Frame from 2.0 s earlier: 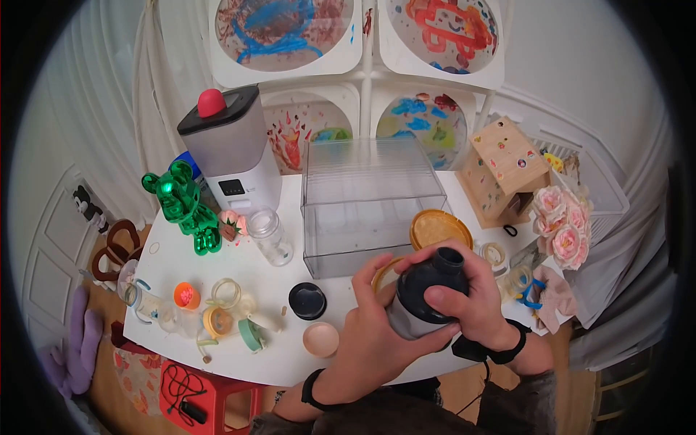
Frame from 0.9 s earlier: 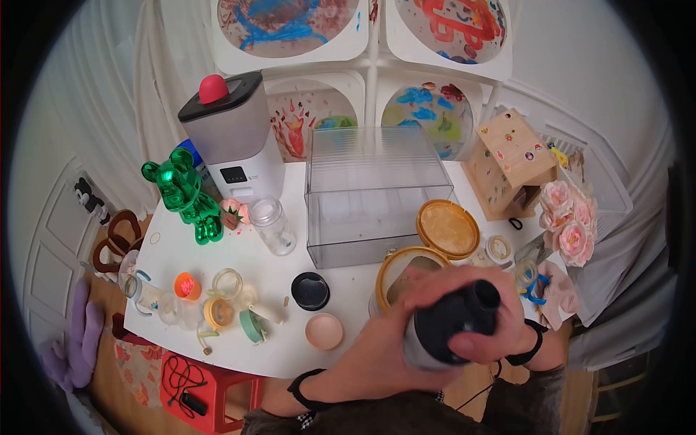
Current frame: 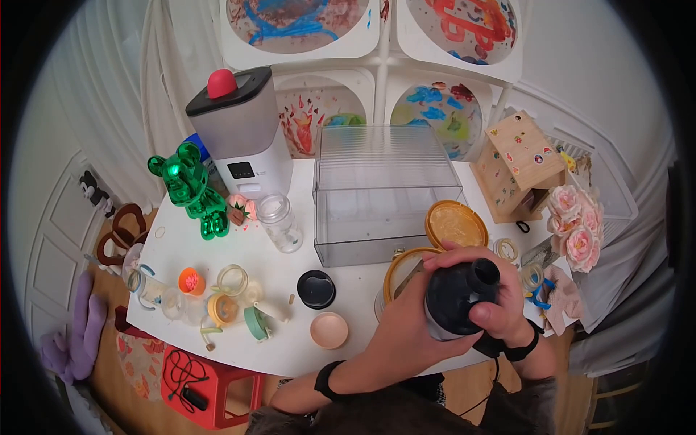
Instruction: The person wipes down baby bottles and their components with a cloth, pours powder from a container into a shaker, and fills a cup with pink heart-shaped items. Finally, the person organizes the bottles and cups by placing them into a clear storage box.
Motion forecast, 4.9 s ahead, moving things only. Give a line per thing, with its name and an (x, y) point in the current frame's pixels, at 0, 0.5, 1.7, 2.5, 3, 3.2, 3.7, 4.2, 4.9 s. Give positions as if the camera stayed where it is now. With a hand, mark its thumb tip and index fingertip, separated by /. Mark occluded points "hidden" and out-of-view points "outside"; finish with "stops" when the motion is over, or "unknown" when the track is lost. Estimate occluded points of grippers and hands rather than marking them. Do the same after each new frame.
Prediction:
gray powder dispenser cup: (438, 327) (432, 321) (459, 281) (450, 275) (454, 273) (465, 271) (445, 276) (449, 272) (452, 275)
black funnel lid: (462, 294) (445, 279) (431, 274) (424, 272) (425, 274) (433, 271) (419, 278) (422, 274) (427, 275)
left hand: (477, 337)/(450, 265) (464, 326)/(425, 251) (424, 334)/(407, 258) (425, 336)/(406, 260) (426, 332)/(407, 262) (430, 332)/(408, 262) (429, 333)/(406, 264) (428, 331)/(402, 262) (426, 332)/(400, 261)
right hand: (468, 319)/(441, 259) (458, 327)/(445, 246) (448, 302)/(453, 255) (442, 297)/(442, 251) (445, 295)/(444, 246) (454, 296)/(456, 241) (435, 298)/(432, 251) (438, 294)/(435, 249) (445, 294)/(444, 247)

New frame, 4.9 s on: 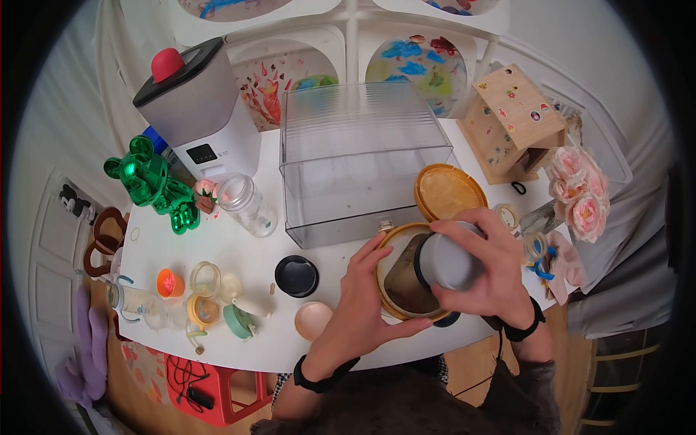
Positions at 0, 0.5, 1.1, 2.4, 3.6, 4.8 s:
gray powder dispenser cup: (450, 260) (448, 251) (452, 248) (460, 259) (448, 261) (468, 260)
black funnel lid: (420, 261) (417, 257) (418, 256) (424, 267) (417, 272) (432, 268)
right hand: (442, 282)/(439, 227) (443, 275)/(437, 219) (445, 272)/(436, 215) (451, 284)/(446, 221) (445, 285)/(440, 228) (461, 285)/(458, 221)

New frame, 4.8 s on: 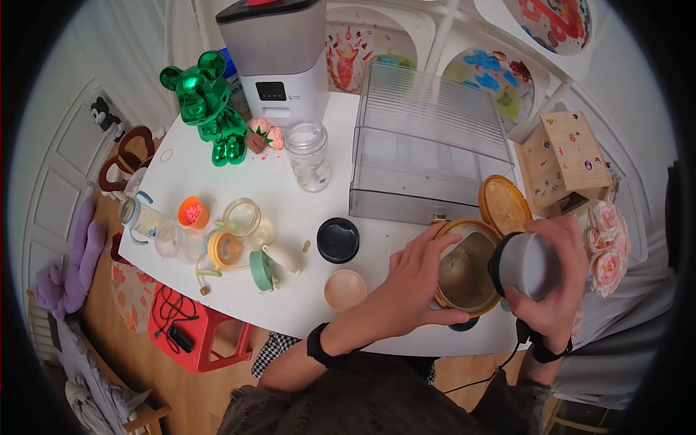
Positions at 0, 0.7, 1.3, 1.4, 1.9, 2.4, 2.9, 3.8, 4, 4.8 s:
gray powder dispenser cup: (530, 265) (508, 261) (501, 262) (512, 262) (542, 269) (509, 271) (534, 272) (526, 278) (544, 283) (372, 330)
black funnel lid: (497, 264) (479, 260) (473, 264) (481, 261) (508, 260) (479, 265) (505, 258) (502, 269) (521, 262) (372, 338)
left hand: (461, 316)/(454, 234) (461, 316)/(455, 235) (459, 316)/(450, 235) (462, 318)/(452, 235) (461, 318)/(451, 235) (460, 316)/(450, 234) (458, 319)/(451, 238) (448, 315)/(444, 233) (457, 317)/(444, 230) (384, 342)/(350, 291)
right hand: (514, 287)/(533, 228) (501, 279)/(509, 223) (492, 288)/(494, 232) (494, 289)/(499, 229) (521, 298)/(541, 232) (491, 298)/(496, 243) (508, 295)/(526, 238) (502, 298)/(529, 247) (525, 310)/(556, 254) (381, 404)/(413, 318)

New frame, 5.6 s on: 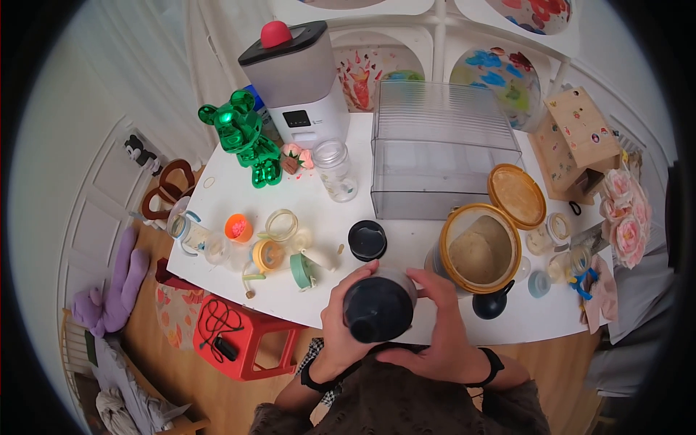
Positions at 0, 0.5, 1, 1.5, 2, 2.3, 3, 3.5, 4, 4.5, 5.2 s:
gray powder dispenser cup: (389, 283) (577, 268) (513, 234) (525, 288) (357, 311) (356, 318) (352, 333) (349, 344) (338, 300) (345, 290) (340, 287)
black funnel lid: (377, 310) (536, 261) (483, 238) (497, 297) (371, 328) (385, 321) (380, 325) (372, 340) (414, 317) (412, 307) (417, 308)
left hand: (402, 315)/(365, 269) (467, 303)/(432, 235) (466, 296)/(451, 236) (449, 354)/(437, 255) (386, 350)/(337, 288) (380, 340)/(350, 265) (376, 345)/(372, 277) (356, 365)/(389, 287) (349, 330)/(334, 271) (351, 311)/(340, 266) (435, 320)/(445, 247)
right hand: (378, 352)/(412, 277) (550, 294)/(599, 226) (498, 259)/(507, 205) (519, 312)/(531, 262) (349, 349)/(367, 292) (365, 341)/(378, 301) (366, 348)/(370, 286) (382, 353)/(352, 353) (425, 329)/(401, 306) (416, 314)/(409, 292) (531, 243)/(556, 213)

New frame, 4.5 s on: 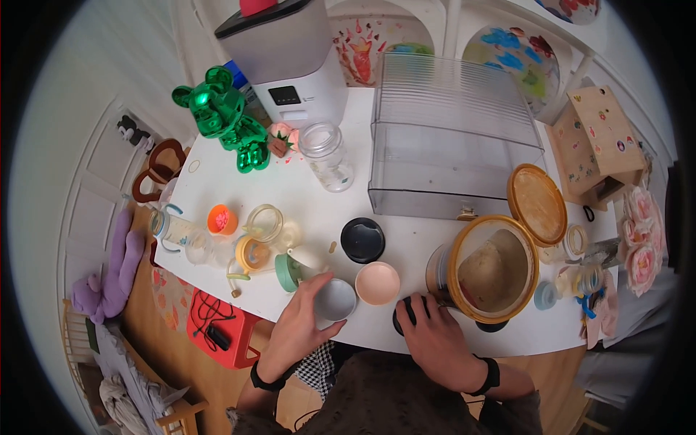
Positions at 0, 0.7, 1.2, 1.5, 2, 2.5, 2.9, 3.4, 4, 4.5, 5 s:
yellow powder tub with hinged lid: (486, 271) (486, 271) (486, 269) (485, 269) (493, 268) (492, 262) (499, 268) (499, 270) (223, 200) (209, 149) (243, 140)
left hand: (342, 323)/(330, 275) (433, 352)/(455, 277) (478, 329)/(469, 231) (479, 330)/(470, 224) (482, 295)/(452, 218) (478, 301)/(439, 226) (483, 336)/(521, 228) (477, 320)/(544, 235) (161, 331)/outside (203, 146)/(183, 77) (243, 132)/(222, 82)
right hand: (413, 329)/(408, 305) (549, 267)/(580, 234) (545, 268)/(579, 229) (576, 253)/(600, 228) (530, 288)/(544, 273) (524, 283)/(541, 245) (536, 283)/(531, 255) (566, 282)/(549, 261) (547, 288)/(557, 260) (543, 285)/(550, 258) (540, 276)/(542, 250)

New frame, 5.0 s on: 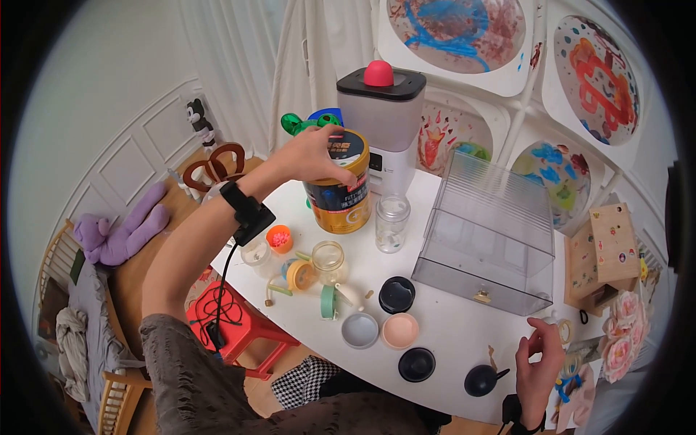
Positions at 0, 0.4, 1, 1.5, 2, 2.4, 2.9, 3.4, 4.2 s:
yellow powder tub with hinged lid: (338, 185) (343, 196) (343, 203) stops
orange cup of pink hearts: (280, 239) (280, 239) (280, 239) (280, 239) (280, 239) (279, 237) (275, 218) (308, 254) (380, 336)
left hand: (352, 182)/(338, 132) (360, 199)/(345, 151) (357, 207)/(343, 156) (357, 218)/(344, 161) (288, 217)/(281, 202) (290, 251)/(284, 224) (268, 236)/(269, 202) (301, 276)/(312, 233) (380, 359)/(386, 301)
right hand: (527, 343)/(532, 323) (520, 335)/(524, 316) (510, 333)/(515, 312) (505, 327)/(512, 303) (486, 333)/(491, 308) (417, 368)/(420, 320) (420, 321)/(415, 307) (430, 328)/(421, 306) (391, 352)/(383, 334)

